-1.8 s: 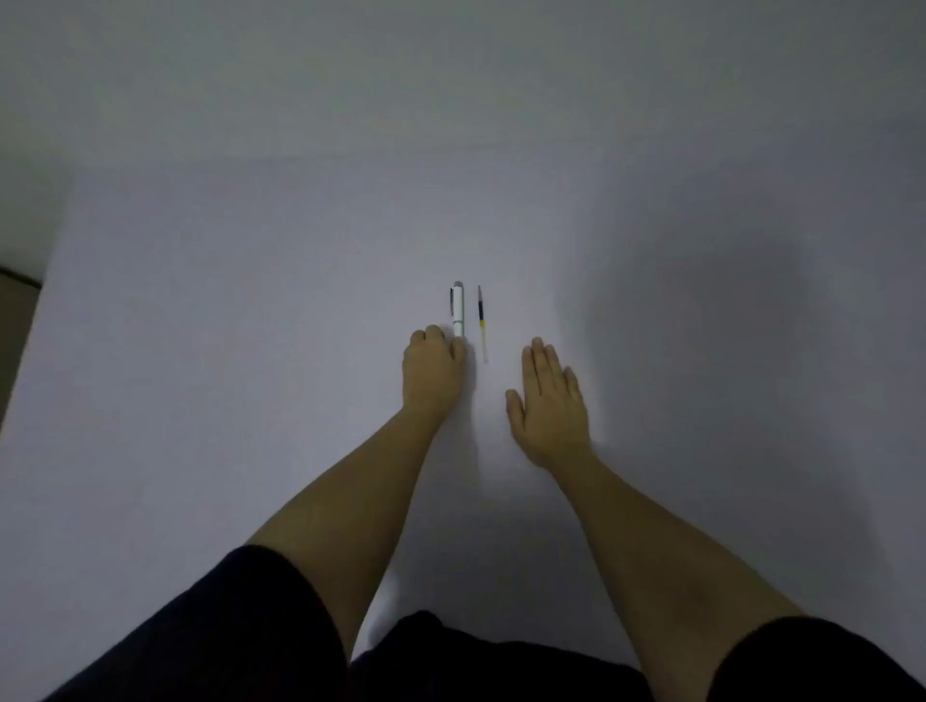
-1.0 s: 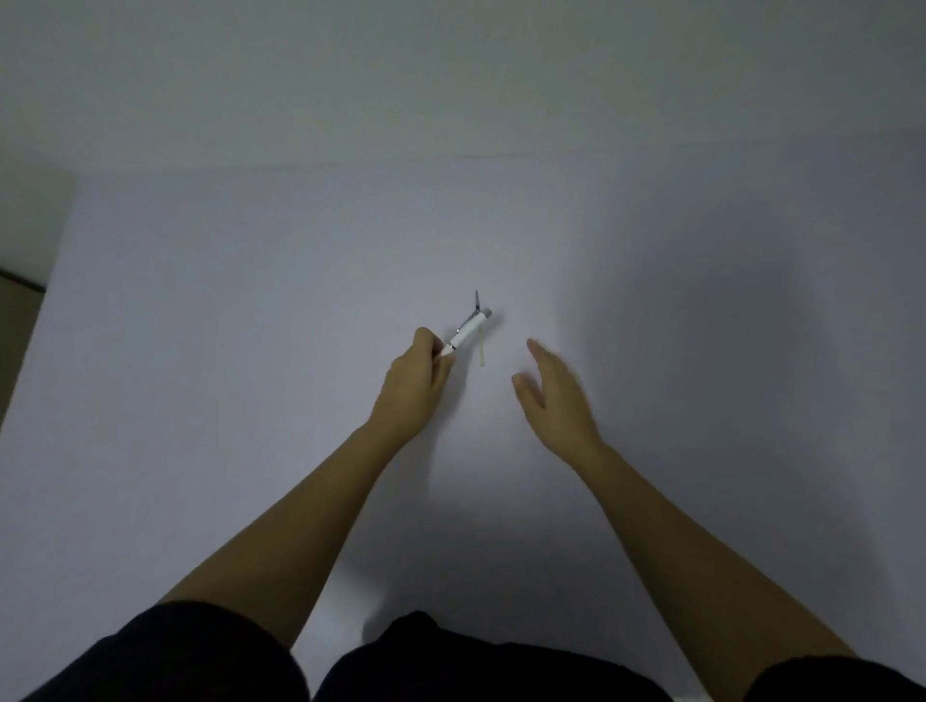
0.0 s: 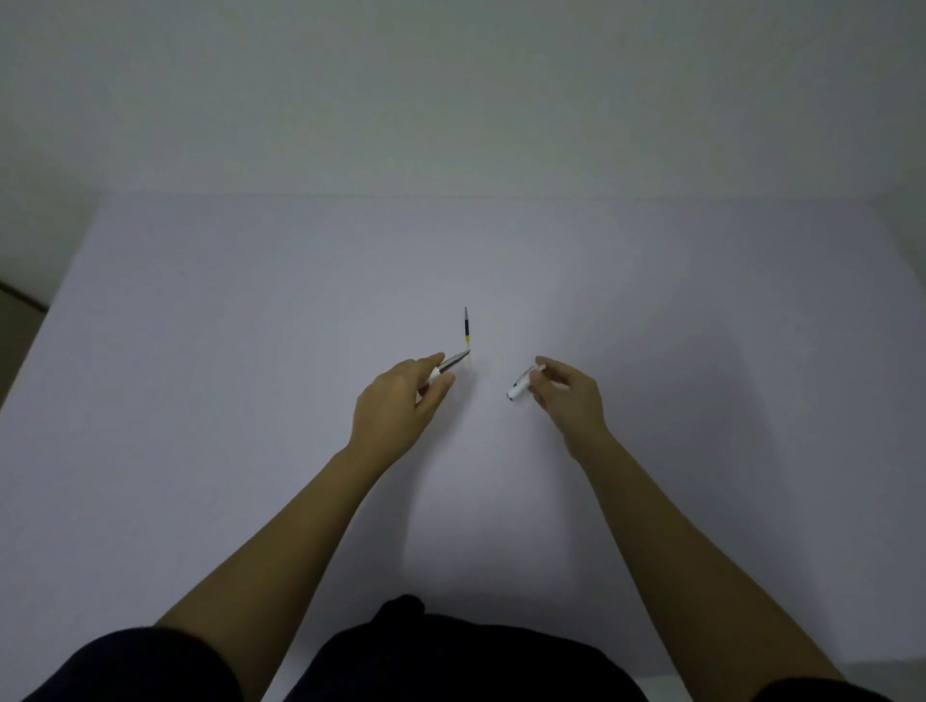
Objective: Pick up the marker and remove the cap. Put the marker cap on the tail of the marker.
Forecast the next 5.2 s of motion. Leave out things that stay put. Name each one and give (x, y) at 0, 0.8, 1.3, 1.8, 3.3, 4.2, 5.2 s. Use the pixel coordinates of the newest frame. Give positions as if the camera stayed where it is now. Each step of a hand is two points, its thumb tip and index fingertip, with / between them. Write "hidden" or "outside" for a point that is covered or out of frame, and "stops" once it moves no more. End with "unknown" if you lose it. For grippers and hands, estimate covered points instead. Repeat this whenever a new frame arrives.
white pen barrel: (431, 378) (433, 378) (459, 357) (475, 358) (478, 346) (475, 340) (441, 323)
silver pen tip section: (454, 360) (455, 357) (493, 356) (505, 355) (511, 344) (510, 335) (556, 271)
left hand: (446, 371)/(440, 350) (441, 376)/(442, 384) (458, 359)/(461, 358) (468, 354)/(464, 368) (472, 345)/(469, 352) (466, 339)/(468, 348) (431, 328)/(452, 341)
right hand: (533, 371)/(535, 363) (521, 362)/(522, 361) (497, 346)/(495, 365) (508, 346)/(497, 353) (509, 344)/(511, 342) (507, 316)/(512, 311) (552, 272)/(560, 244)

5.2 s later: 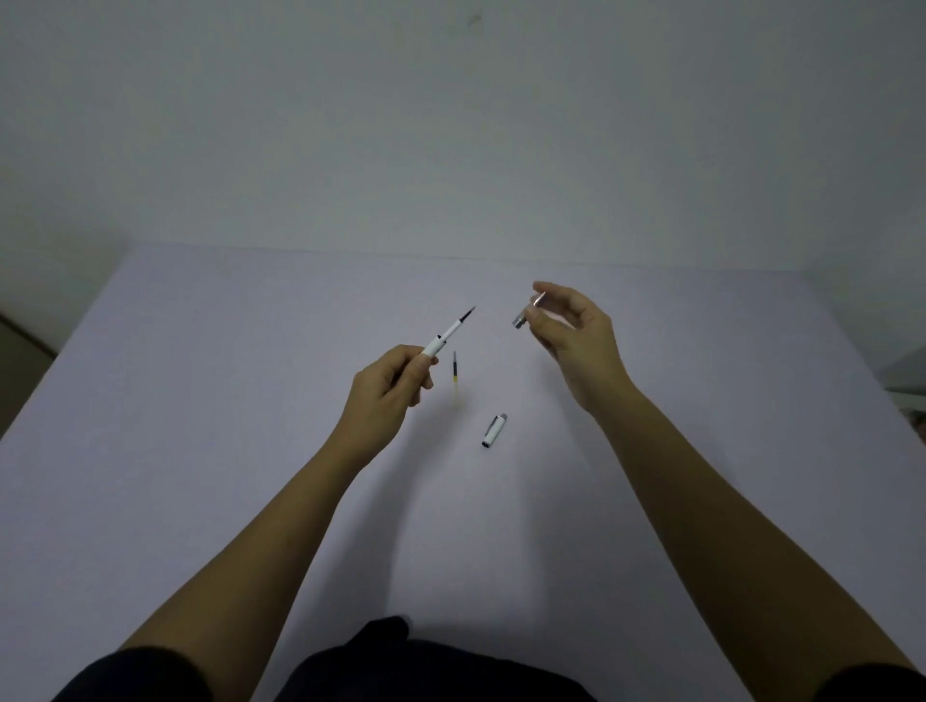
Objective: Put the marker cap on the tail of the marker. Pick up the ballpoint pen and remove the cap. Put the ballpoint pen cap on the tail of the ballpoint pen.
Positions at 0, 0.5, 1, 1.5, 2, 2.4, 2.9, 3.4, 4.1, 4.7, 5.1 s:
white pen barrel: (433, 349) (436, 345) (437, 344) (441, 369) (416, 323) (416, 325) (402, 327) (422, 359) (449, 354) (447, 345) (442, 334)
silver pen tip section: (528, 310) (506, 438) (502, 431) stops
white refill with black tip: (456, 324) (458, 317) (457, 317) (466, 322) (476, 376) stops
clear refill with black and yellow ink: (456, 379) (456, 379) (456, 379) (456, 379) (456, 379) (456, 379) (444, 362) (478, 317) (511, 315) (468, 331) (462, 316)
left hand: (423, 353)/(441, 365) (426, 350)/(441, 357) (428, 350)/(442, 357) (436, 375)/(442, 384) (414, 327)/(419, 337) (414, 330)/(418, 339) (400, 332)/(405, 341) (418, 360)/(421, 368) (441, 359)/(446, 367) (443, 348)/(451, 353) (437, 340)/(447, 343)
right hand: (526, 311)/(531, 288) (504, 429)/(515, 425) (501, 376)/(502, 376) (478, 291)/(474, 287) (471, 358)/(482, 363) (466, 355)/(478, 361) (449, 362)/(453, 360) (491, 307)/(495, 302) (523, 305)/(529, 296) (473, 329)/(472, 319) (517, 399)/(518, 398)

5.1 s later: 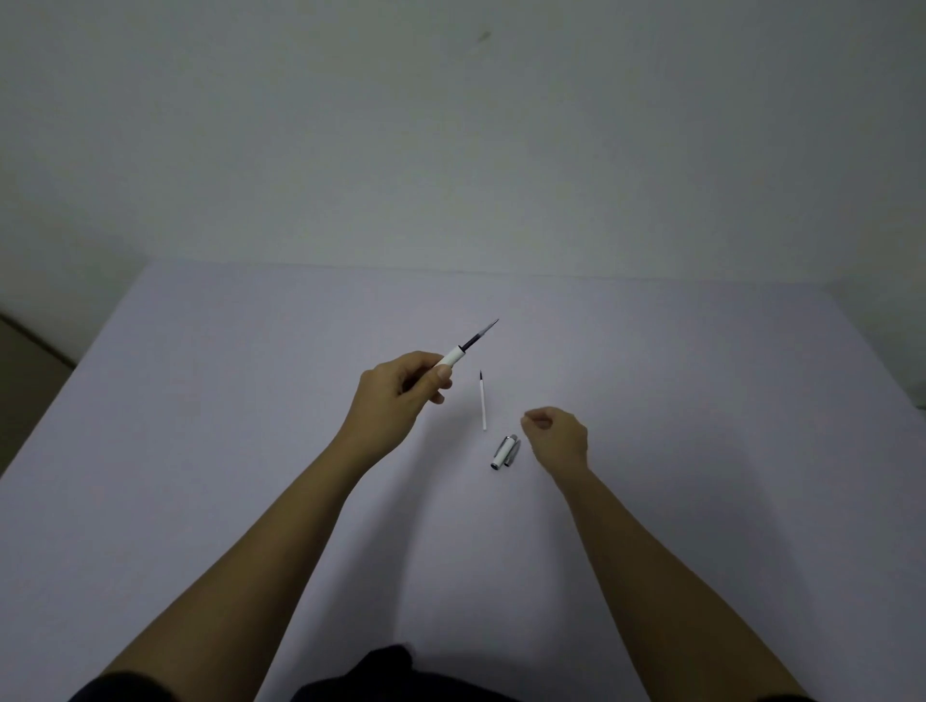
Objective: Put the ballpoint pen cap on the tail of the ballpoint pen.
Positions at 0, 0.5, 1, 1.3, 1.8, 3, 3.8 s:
white pen barrel: (449, 360) (443, 363) (438, 377) (438, 394) (445, 395) stops
silver pen tip section: (512, 453) (508, 456) (516, 451) (509, 368) (513, 364) (499, 373) (487, 386)
clear refill with black and yellow ink: (469, 343) (460, 349) (456, 364) (459, 383) (467, 383) (471, 383) hidden
left hand: (443, 366)/(454, 369) (436, 369)/(446, 372) (432, 382)/(441, 386) (434, 397)/(440, 403) (438, 400)/(445, 404) (444, 398)/(452, 397) (446, 395)/(454, 393)
right hand: (526, 422)/(528, 419) (513, 448)/(527, 442) (516, 436)/(519, 427) (517, 366)/(524, 360) (525, 362)/(530, 354) (505, 373)/(510, 360) (488, 388)/(485, 383)

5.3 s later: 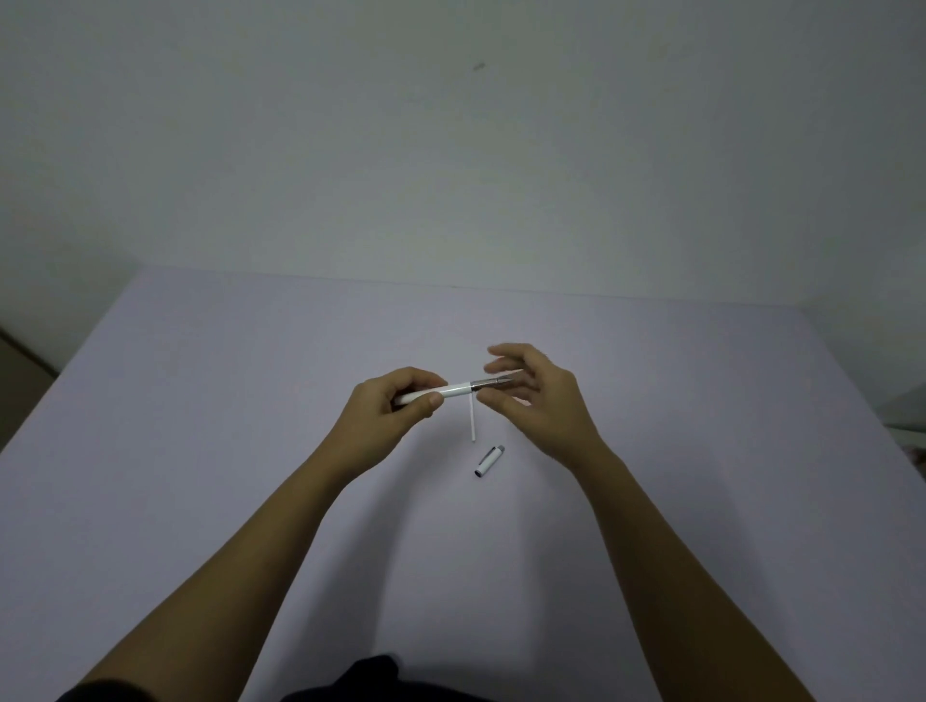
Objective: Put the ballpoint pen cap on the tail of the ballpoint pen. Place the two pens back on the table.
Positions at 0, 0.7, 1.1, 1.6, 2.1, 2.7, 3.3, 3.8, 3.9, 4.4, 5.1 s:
white pen barrel: (438, 392) (435, 388) (442, 389) (437, 388) (436, 387) (436, 389) (424, 383) (408, 381) (406, 382) (413, 386) (421, 384)
white pen cap with clip: (489, 460) (489, 460) (489, 460) (489, 460) (489, 460) (489, 460) (489, 460) (485, 460) (489, 459) (494, 361) (465, 364)
silver pen tip section: (491, 382) (487, 380) (486, 383) (486, 382) (485, 381) (485, 383) (472, 374) (454, 372) (452, 373) (452, 374) hidden
left hand: (438, 394)/(449, 389) (437, 392)/(444, 383) (440, 388)/(453, 382) (441, 386)/(450, 381) (438, 387)/(448, 382) (439, 389)/(449, 382) (427, 385)/(438, 377) (412, 381)/(420, 375) (410, 382)/(419, 375) (412, 386)/(418, 380) (421, 382)/(426, 376)
right hand: (482, 389)/(483, 366) (479, 385)/(477, 371) (483, 380)/(477, 380) (480, 380)/(476, 369) (475, 382)/(472, 376) (479, 380)/(473, 384) (512, 389)/(507, 388) (487, 453)/(504, 451) (490, 451)/(505, 450) (505, 360)/(508, 360) (472, 364)/(463, 362)

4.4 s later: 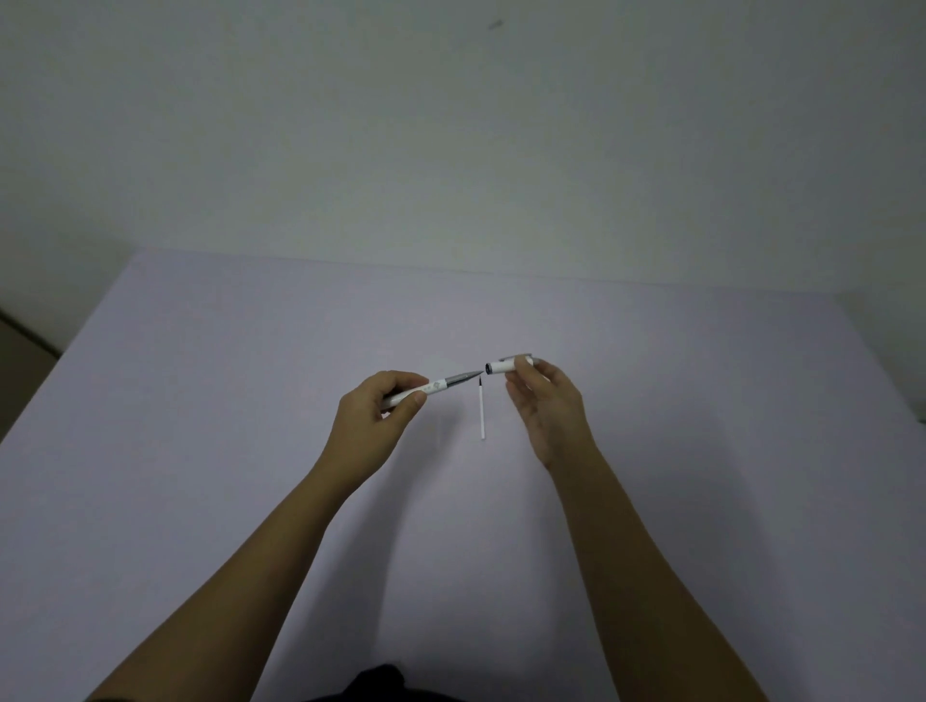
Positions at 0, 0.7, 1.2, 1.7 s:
white pen barrel: (420, 391) (428, 389) (444, 399) (451, 403)
white pen cap with clip: (508, 365) (476, 372) (454, 362) (452, 374)
left hand: (418, 391)/(425, 384) (428, 387)/(434, 381) (444, 403)/(441, 415) (453, 405)/(444, 416)
right hand: (519, 361)/(522, 360) (483, 367)/(473, 365) (506, 373)/(499, 376) (502, 429)/(516, 401)

